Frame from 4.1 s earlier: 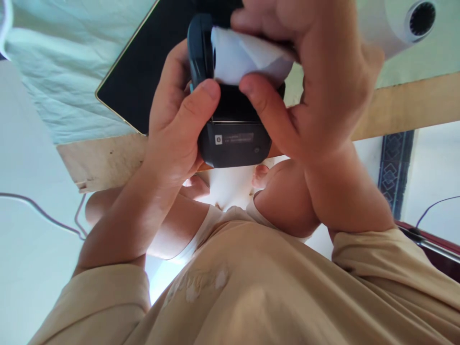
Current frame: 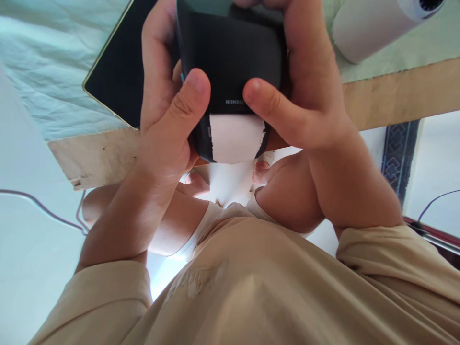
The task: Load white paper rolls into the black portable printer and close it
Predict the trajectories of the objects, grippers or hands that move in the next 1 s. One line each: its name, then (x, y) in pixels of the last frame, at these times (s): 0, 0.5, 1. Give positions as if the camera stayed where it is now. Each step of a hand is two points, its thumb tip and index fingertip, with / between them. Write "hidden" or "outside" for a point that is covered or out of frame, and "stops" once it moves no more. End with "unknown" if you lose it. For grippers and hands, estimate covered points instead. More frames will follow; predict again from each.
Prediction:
black portable printer: (231, 77) (230, 76) (221, 76)
white paper roll with narrow core: (236, 134) (233, 135) (219, 138)

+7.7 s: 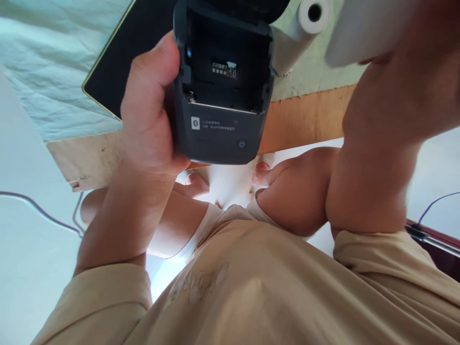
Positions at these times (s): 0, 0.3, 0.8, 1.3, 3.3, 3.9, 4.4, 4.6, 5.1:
black portable printer: (223, 84) (228, 84) (229, 85) (229, 87) (226, 85) (230, 86) (228, 82) (228, 75) (227, 77)
white paper roll with wide black core: hidden hidden (242, 43) hidden (226, 84) (236, 94) (235, 93) (232, 116) (236, 134)
left hand: (156, 10)/(214, 44) (176, 31)/(206, 17) (181, 31)/(224, 38) (179, 33)/(218, 30) (229, 112)/(216, 48) (215, 116)/(211, 26) (222, 118)/(206, 18) (223, 119)/(203, 14) unknown

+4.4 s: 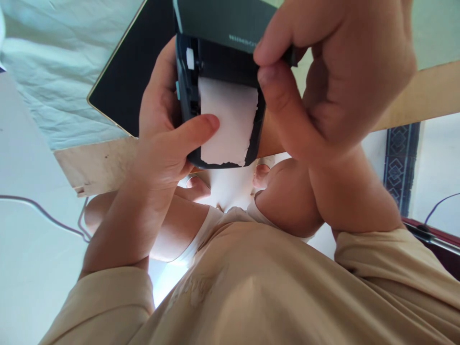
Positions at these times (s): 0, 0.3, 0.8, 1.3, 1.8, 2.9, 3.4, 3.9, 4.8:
black portable printer: (221, 94) (220, 88) (219, 91) (218, 92) (219, 94) (218, 91) (219, 89) (220, 89) (222, 85)
white paper roll with wide black core: (229, 103) (226, 125) (230, 142) (225, 155) (224, 154) (223, 151) (224, 146) (225, 145) (221, 143)
right hand: (295, 56)/(258, 55) (281, 95)/(246, 96) (259, 107)/(236, 99) unknown

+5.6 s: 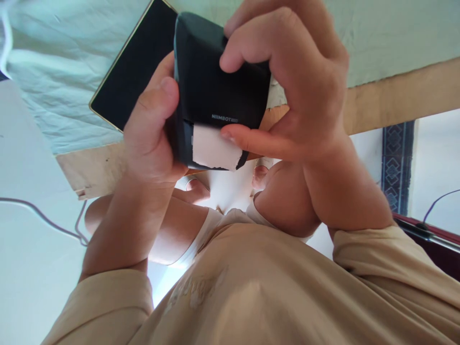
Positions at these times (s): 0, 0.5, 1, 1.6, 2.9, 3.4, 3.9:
black portable printer: (219, 92) (215, 96) (217, 99) stops
white paper roll with wide black core: (216, 147) (219, 92) (219, 92) (225, 102) hidden hidden (312, 20)
left hand: (164, 60)/(210, 61) (161, 73)/(196, 61) unknown

